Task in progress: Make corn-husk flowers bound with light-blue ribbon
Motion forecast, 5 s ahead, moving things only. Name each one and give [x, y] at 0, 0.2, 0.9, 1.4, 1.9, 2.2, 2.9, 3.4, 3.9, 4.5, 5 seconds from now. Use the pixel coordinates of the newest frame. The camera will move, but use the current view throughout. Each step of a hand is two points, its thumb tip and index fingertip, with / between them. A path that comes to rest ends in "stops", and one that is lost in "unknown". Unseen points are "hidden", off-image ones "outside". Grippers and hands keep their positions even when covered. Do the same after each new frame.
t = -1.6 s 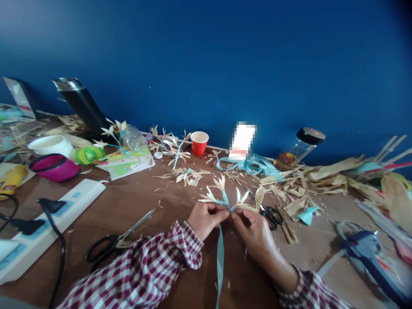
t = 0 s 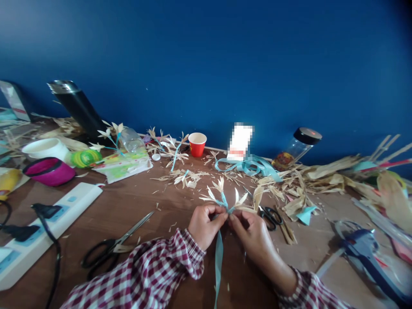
corn-husk flower sprig with trailing light-blue ribbon: [228, 208] [228, 208] [227, 207] [228, 207] [226, 207] [222, 204] [220, 198] [222, 202] [223, 205] [228, 213] [225, 212]
left hand: [229, 214]/[230, 217] [228, 214]/[230, 217] [227, 214]/[228, 215] [228, 214]/[229, 214] [227, 212]/[227, 214] [225, 209]/[223, 210] [225, 203]/[218, 206] [227, 206]/[219, 210] [226, 210]/[222, 212] [227, 220]/[227, 220] [227, 224]/[225, 231]
right hand: [231, 216]/[228, 220] [231, 216]/[229, 220] [231, 216]/[228, 219] [232, 215]/[230, 218] [233, 215]/[230, 218] [236, 221]/[237, 228] [249, 213]/[245, 223] [243, 229]/[232, 223] [245, 231]/[235, 224] [246, 219]/[240, 218] [243, 222]/[231, 220]

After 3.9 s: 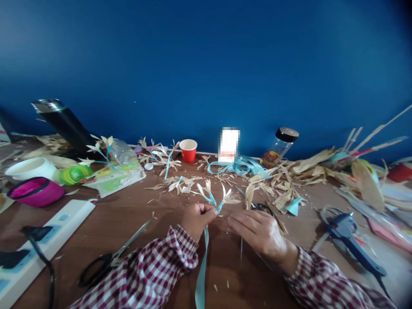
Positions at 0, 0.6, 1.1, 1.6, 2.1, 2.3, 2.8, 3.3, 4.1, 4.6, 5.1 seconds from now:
corn-husk flower sprig with trailing light-blue ribbon: [216, 206] [221, 213] [219, 212] [244, 251] [256, 268] [256, 267] [264, 283] [261, 265] [246, 238] [239, 223] [232, 213]
left hand: [219, 210]/[216, 213] [222, 220]/[221, 220] [221, 224]/[220, 230] [237, 254]/[239, 260] [243, 273]/[249, 278] [245, 272]/[249, 279] [246, 287]/[257, 296] [256, 275]/[257, 283] [247, 247]/[241, 251] [241, 233]/[234, 237] unknown
right hand: [238, 228]/[228, 222] [238, 216]/[232, 216] [234, 219]/[224, 219] [231, 236]/[234, 234] [231, 241]/[228, 243] [234, 243]/[231, 243] [230, 247]/[222, 247] [240, 222]/[239, 225] [257, 213]/[254, 220] [254, 205]/[252, 218] [243, 214]/[240, 222]

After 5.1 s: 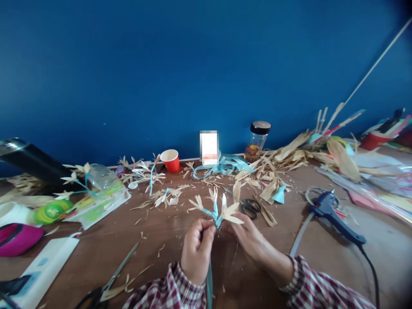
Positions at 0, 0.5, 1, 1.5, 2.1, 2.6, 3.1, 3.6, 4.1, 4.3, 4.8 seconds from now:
corn-husk flower sprig with trailing light-blue ribbon: [216, 218] [215, 220] [218, 219] [217, 224] [219, 228] [217, 224] [219, 219] [218, 219] [220, 219] [221, 218] [211, 212]
right hand: [226, 217]/[225, 225] [219, 230]/[220, 242] [222, 229]/[221, 241] [225, 228]/[221, 243] [225, 229]/[227, 246] [224, 231]/[225, 248] [227, 230]/[236, 240] [226, 231]/[234, 241] [224, 234]/[226, 245] [224, 236]/[226, 247] [233, 236]/[221, 231]

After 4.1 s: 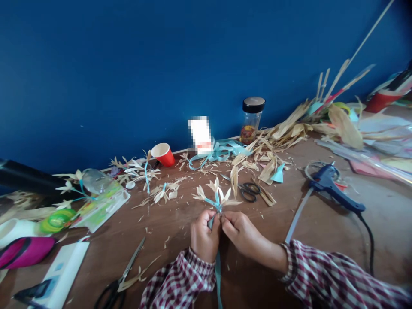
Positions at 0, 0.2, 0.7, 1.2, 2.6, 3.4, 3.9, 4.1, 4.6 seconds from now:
corn-husk flower sprig with trailing light-blue ribbon: [218, 207] [219, 206] [209, 201] [206, 200] [237, 227] [226, 241] [209, 238] [208, 212] [215, 204]
left hand: [219, 215]/[219, 218] [219, 216]/[219, 219] [210, 210]/[212, 212] [208, 209]/[209, 210] [233, 237]/[237, 242] [223, 259]/[226, 259] [208, 256]/[211, 261] [205, 229]/[208, 234] [221, 213]/[222, 216]
right hand: [224, 221]/[226, 231] [223, 223]/[226, 233] [230, 223]/[219, 220] [220, 268]/[204, 265] [215, 211]/[225, 224] [210, 219]/[202, 224] unknown

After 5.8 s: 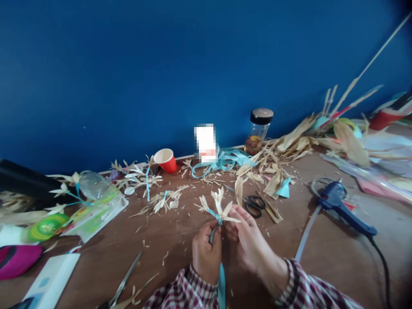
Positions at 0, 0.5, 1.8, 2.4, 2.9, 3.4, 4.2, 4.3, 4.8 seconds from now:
corn-husk flower sprig with trailing light-blue ribbon: [218, 219] [212, 217] [214, 228] [215, 229] [215, 218] [210, 215] [231, 219] [233, 221] [238, 221]
right hand: [229, 209]/[231, 214] [225, 213]/[226, 207] [226, 211]/[223, 213] [223, 210]/[222, 213] [225, 212]/[223, 209] [230, 218]/[220, 215] [242, 228]/[242, 236] [243, 229]/[244, 238] [244, 228]/[245, 240]

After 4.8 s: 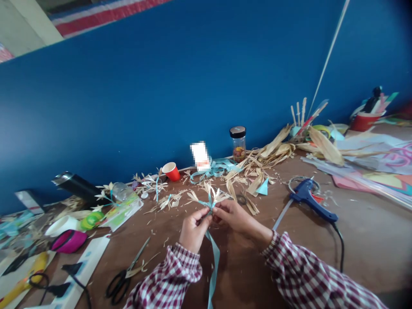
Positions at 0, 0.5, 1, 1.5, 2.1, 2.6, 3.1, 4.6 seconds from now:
corn-husk flower sprig with trailing light-blue ribbon: [211, 206] [210, 205] [208, 203] [204, 204] [199, 201] [195, 200] [193, 198] [209, 209]
left hand: [213, 215]/[211, 208] [212, 210]/[211, 209] [207, 203]/[211, 208] [208, 209]/[209, 209] [202, 204]/[203, 210] [199, 203]/[200, 210] [196, 202]/[197, 209] [212, 214]/[215, 219]
right hand: [213, 208]/[215, 218] [212, 210]/[213, 217] [214, 212]/[213, 211] [212, 215]/[213, 217] [211, 219]/[206, 218] [207, 219]/[206, 220] [208, 222]/[205, 224] [209, 210]/[212, 218]

